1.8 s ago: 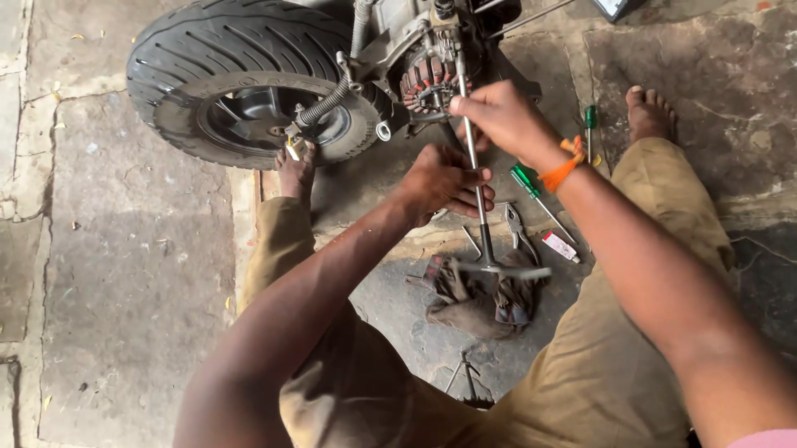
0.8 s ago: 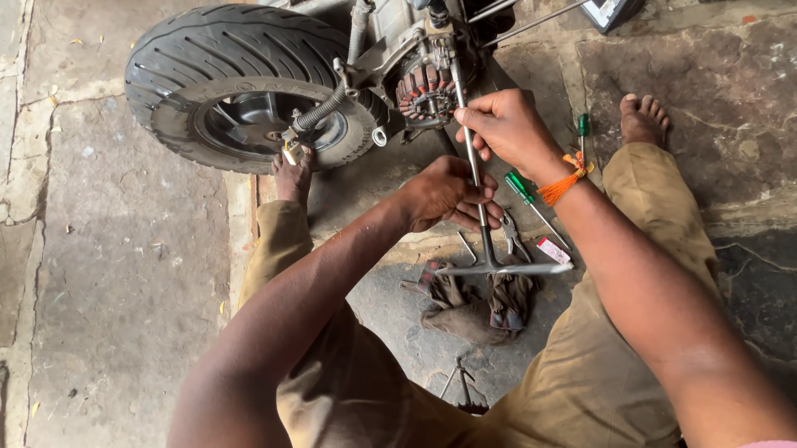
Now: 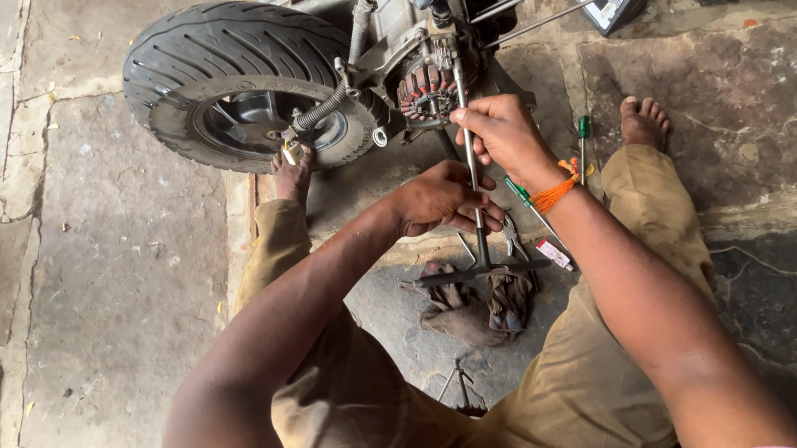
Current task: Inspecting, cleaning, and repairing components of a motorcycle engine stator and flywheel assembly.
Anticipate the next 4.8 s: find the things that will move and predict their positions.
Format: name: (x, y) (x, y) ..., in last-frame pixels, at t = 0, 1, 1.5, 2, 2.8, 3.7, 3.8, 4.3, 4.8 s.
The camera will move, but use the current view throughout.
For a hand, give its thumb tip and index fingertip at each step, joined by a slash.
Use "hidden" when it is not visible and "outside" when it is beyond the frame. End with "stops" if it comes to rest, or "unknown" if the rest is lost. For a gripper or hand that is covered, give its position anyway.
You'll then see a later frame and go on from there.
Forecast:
left hand: (487, 195)/(488, 192) (451, 203)/(478, 218) (519, 236)/(509, 271) (499, 220)/(506, 219) (509, 233)/(502, 230) (515, 238)/(493, 239) (517, 240)/(496, 240) (513, 243)/(513, 227) (517, 241)/(488, 239)
right hand: (456, 116)/(454, 131) (459, 114)/(461, 134) (473, 114)/(458, 123) (467, 113)/(451, 125) (461, 84)/(467, 100) (473, 74)/(456, 93) (468, 77)/(454, 97) (467, 71)/(451, 94) (462, 101)/(460, 110)

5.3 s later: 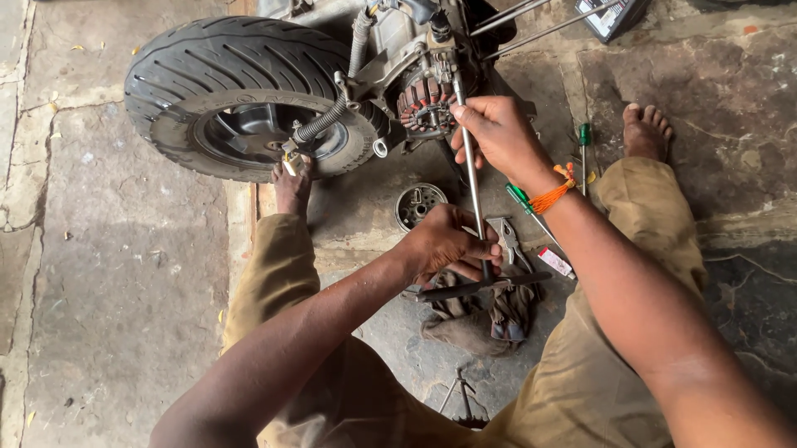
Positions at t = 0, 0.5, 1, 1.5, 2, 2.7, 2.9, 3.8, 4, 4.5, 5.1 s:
T-handle socket wrench: (473, 187) (473, 177) (486, 199) (483, 195) (488, 188) (488, 182) (488, 180) (491, 192) (493, 184) (485, 193) (480, 188)
left hand: (500, 250)/(494, 242) (490, 216)/(493, 216) (490, 176)/(491, 184) (482, 173)/(481, 173) (488, 168)/(487, 171) (487, 164)/(488, 166) (487, 165)/(487, 165) (483, 137)/(486, 138) (483, 136)/(483, 126) (482, 140)/(483, 126) (474, 142)/(482, 132)
right hand: (456, 107)/(450, 123) (472, 190)/(491, 133) (462, 275)/(511, 230) (515, 288)/(480, 296) (516, 286)/(511, 262) (504, 245)/(499, 233) (535, 258)/(503, 262) (571, 293)/(565, 259) (498, 293)/(556, 246) (468, 271)/(510, 224) (463, 265)/(489, 239)

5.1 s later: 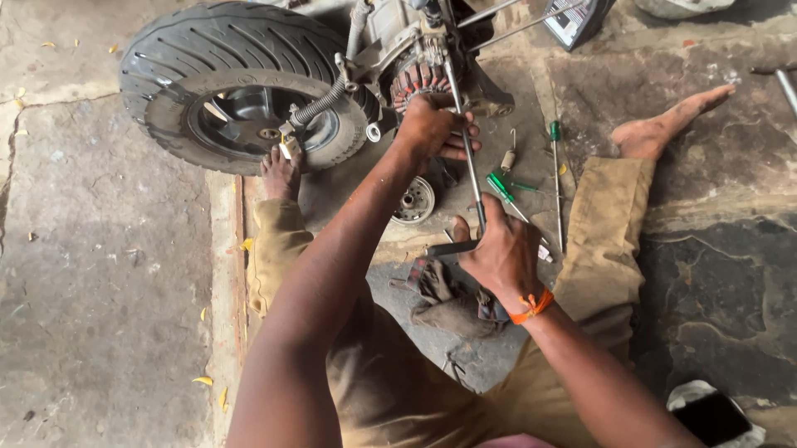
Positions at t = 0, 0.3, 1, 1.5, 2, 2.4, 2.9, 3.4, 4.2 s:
T-handle socket wrench: (470, 156) (469, 154) (479, 179) (475, 164) (463, 163) (449, 160) (423, 146) (457, 182) (510, 242)
left hand: (462, 118)/(468, 111) (467, 118)/(469, 120) (470, 141)/(475, 139) (463, 118)/(462, 98) (466, 136)/(445, 136) (390, 162)/(418, 194) (398, 133)/(425, 161) (457, 146)/(449, 149) (500, 184)/(505, 153)
right hand: (459, 220)/(481, 197) (471, 226)/(490, 192) (489, 254)/(502, 218) (487, 238)/(494, 188) (459, 220)/(476, 174) (428, 236)/(448, 184) (436, 239)/(440, 225) (461, 256)/(463, 232) (515, 273)/(500, 284)

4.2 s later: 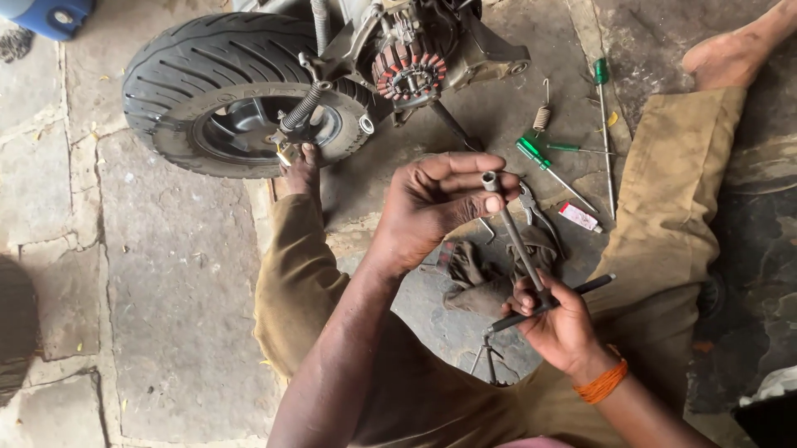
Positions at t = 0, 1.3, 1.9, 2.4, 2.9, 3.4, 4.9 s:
T-handle socket wrench: (522, 251) (475, 159) (468, 160) (469, 169) (471, 163) (471, 163) (450, 154)
left hand: (489, 200)/(495, 158) (445, 74)/(444, 53) (435, 66)/(448, 62) (433, 49)/(452, 81) (438, 49)/(457, 85) (442, 43)/(466, 85) (423, 66)/(440, 56)
right hand: (542, 274)/(525, 287) (488, 230)/(498, 196) (483, 230)/(492, 195) (468, 235)/(489, 230) (477, 239)/(482, 229) (468, 236)/(476, 226) (458, 241)/(466, 206)

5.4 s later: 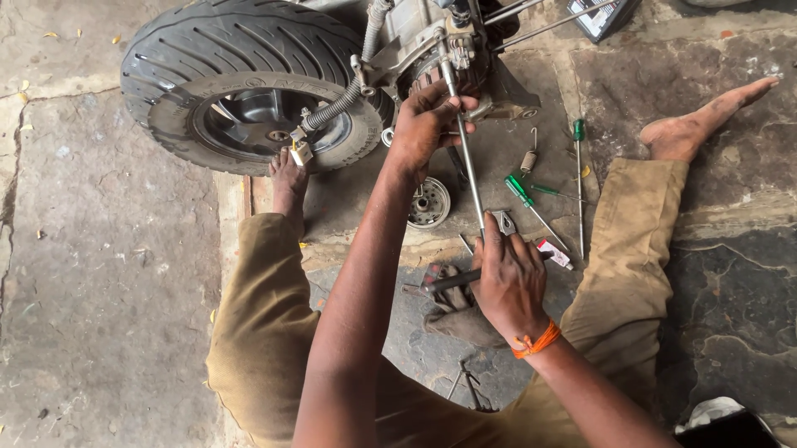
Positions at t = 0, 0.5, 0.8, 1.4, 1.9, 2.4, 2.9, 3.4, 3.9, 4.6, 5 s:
T-handle socket wrench: (471, 172) (465, 169) (454, 170) (450, 165) (447, 165) (451, 176) (460, 177) (456, 184) (470, 152) (468, 121) (463, 144)
left hand: (454, 96)/(461, 82) (453, 89)/(463, 91) (436, 102)/(453, 140) (396, 180)/(415, 239) (397, 168)/(422, 224) (386, 164)/(409, 223) (378, 179)/(411, 229) (370, 185)/(405, 233) (462, 260)/(478, 240) (573, 291)/(561, 164) (604, 301)/(603, 128)
right hand: (478, 245)/(491, 210) (460, 242)/(464, 199) (423, 250)/(442, 245) (437, 262)/(445, 254) (441, 251)/(452, 244) (426, 259)/(447, 247) (433, 261)/(442, 251) (427, 265)/(433, 259) (448, 260)/(461, 231) (472, 247)/(458, 160) (442, 229)/(447, 155)

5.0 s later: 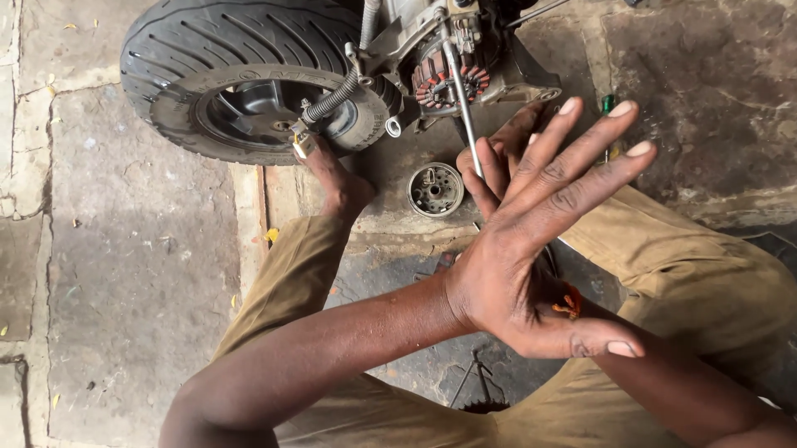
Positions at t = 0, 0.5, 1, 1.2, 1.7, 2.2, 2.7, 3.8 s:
T-handle socket wrench: (474, 152) (471, 163) (491, 185) (514, 178) (509, 169) (502, 173) (498, 163) (513, 261)
left hand: (631, 356)/(643, 147) (632, 345)/(632, 195) (538, 157)/(476, 91) (536, 143)/(501, 88) (550, 160)/(494, 94) (683, 304)/(666, 203) (691, 321)/(676, 162) (551, 289)/(534, 249)
right hand: (448, 249)/(456, 163) (448, 251)/(473, 178) (496, 260)/(496, 213) (520, 260)/(521, 203) (507, 249)/(518, 182) (484, 249)/(521, 179) (487, 236)/(544, 158) (519, 284)/(508, 278)

